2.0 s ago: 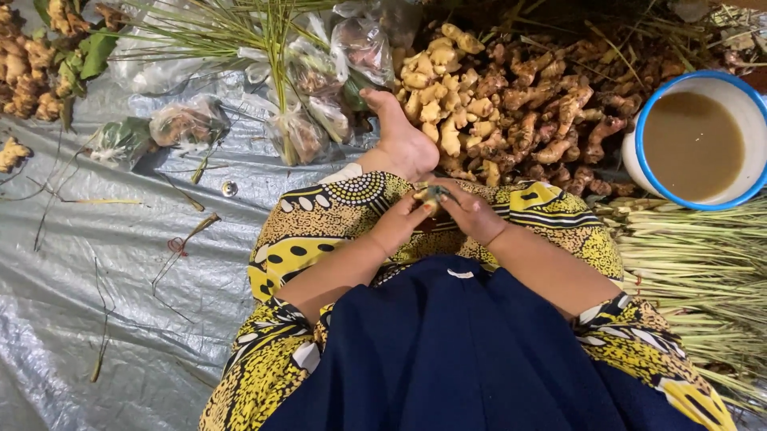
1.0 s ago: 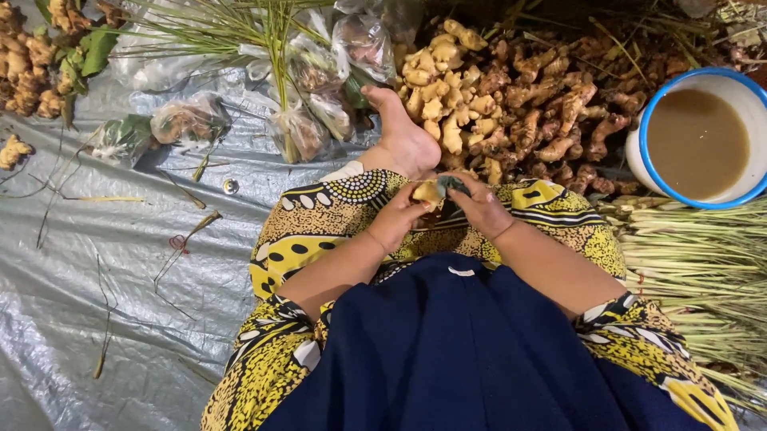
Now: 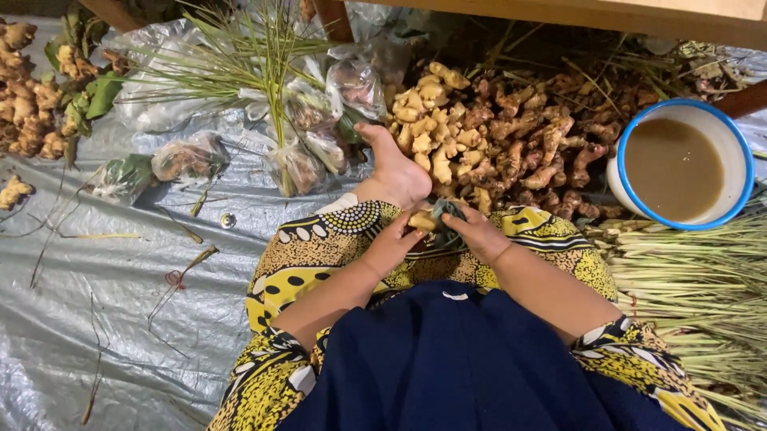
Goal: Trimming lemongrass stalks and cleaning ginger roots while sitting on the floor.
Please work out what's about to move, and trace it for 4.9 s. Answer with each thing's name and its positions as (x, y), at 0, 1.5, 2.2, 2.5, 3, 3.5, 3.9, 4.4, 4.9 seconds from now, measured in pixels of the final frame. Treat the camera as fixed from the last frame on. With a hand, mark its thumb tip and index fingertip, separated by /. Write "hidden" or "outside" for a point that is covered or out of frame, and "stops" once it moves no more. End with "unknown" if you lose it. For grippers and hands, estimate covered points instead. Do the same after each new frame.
dark green scrubbing cloth: (447, 219) (488, 194) (560, 115) (599, 72) outside (618, 139) (563, 154) (447, 147) (432, 128)
left hand: (424, 226)/(425, 205) (428, 175)/(428, 160) (416, 189)/(416, 179) (420, 193)/(420, 183) (420, 190)/(419, 182) (416, 195)/(416, 186) stops
right hand: (427, 215)/(444, 201) (479, 189)/(480, 180) outside outside outside (617, 139)/(628, 120) (551, 162)/(560, 151) (449, 155)/(451, 137) (430, 138)/(438, 129)

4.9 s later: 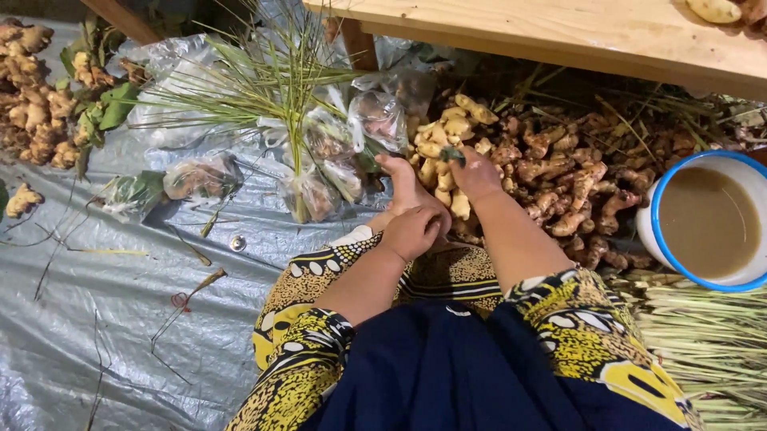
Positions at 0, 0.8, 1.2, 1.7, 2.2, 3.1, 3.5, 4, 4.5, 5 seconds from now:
dark green scrubbing cloth: (452, 154) (477, 243) (488, 287) (469, 361) (444, 372) (466, 272) (458, 263) (454, 262) (457, 232) (439, 235)
knobby yellow ginger piece: hidden (451, 245) (456, 300) (454, 345) (458, 329) (465, 297) (455, 287) (450, 284) (454, 256) (437, 255)
curved reddish ginger root: (612, 208) (612, 208) (612, 208) (612, 208) (612, 208) (612, 208) (612, 208) (609, 178) (501, 125) (501, 125)
left hand: (438, 224)/(438, 216) (446, 229)/(455, 226) (445, 292)/(450, 286) (445, 337)/(445, 318) (461, 389)/(452, 355) (460, 282)/(463, 281) (452, 271)/(454, 265) (449, 269)/(450, 269) (453, 233)/(451, 239) (433, 240)/(433, 241)
right hand: (449, 165)/(457, 156) (467, 248)/(464, 226) (485, 287)/(477, 269) (469, 368)/(456, 340) (455, 375)/(443, 329) (594, 222)/(598, 213) (580, 209)/(592, 209) (596, 200)/(609, 203) (554, 145)/(562, 134) (599, 169)/(629, 159)

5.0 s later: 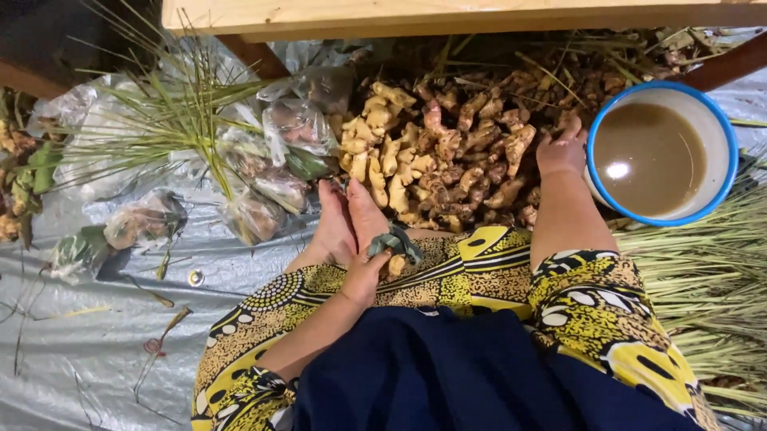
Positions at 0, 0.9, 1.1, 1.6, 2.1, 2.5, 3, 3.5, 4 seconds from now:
dark green scrubbing cloth: (394, 244) (399, 246) (401, 248) (399, 251) (400, 247) (396, 253) (396, 254) (379, 254) (386, 250)
knobby yellow ginger piece: (397, 265) (401, 267) (403, 268) (401, 271) (401, 268) (398, 273) (399, 274) (379, 272) (389, 270)
long brown ginger root: (518, 147) (518, 147) (515, 105) (528, 119) (539, 132) stops
left hand: (389, 250)/(390, 251) (395, 252)/(395, 256) (397, 253)/(398, 259) (394, 256)/(395, 256) (394, 254)/(396, 253) (390, 255)/(394, 254) (390, 259)/(393, 260) (376, 258)/(371, 250) (379, 253)/(382, 254)
right hand: (548, 136)/(575, 118) (538, 148)/(546, 142) (538, 121)/(549, 121) (459, 146)/(470, 111) (545, 206)/(549, 200) (546, 197)/(560, 191) (555, 199)/(565, 185) (558, 202)/(568, 192) (471, 184)/(479, 156)

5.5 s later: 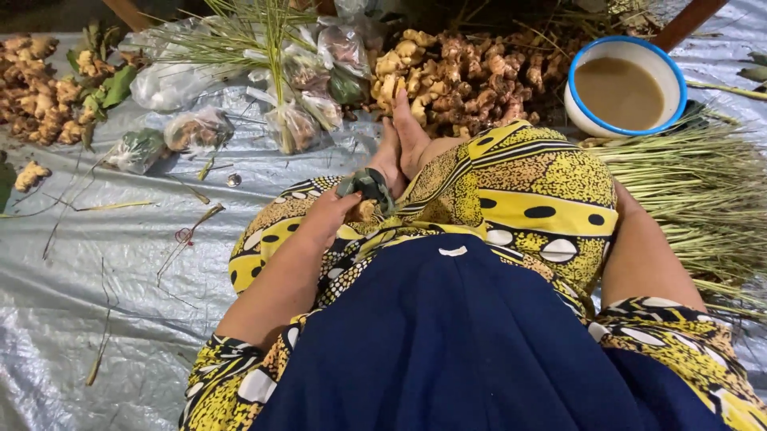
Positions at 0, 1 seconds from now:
dark green scrubbing cloth: (367, 187) (394, 175)
knobby yellow ginger piece: (363, 210) (390, 197)
left hand: (363, 193)/(362, 191) (383, 183)/(385, 179)
right hand: (561, 215)/(571, 219) (577, 210)/(582, 207)

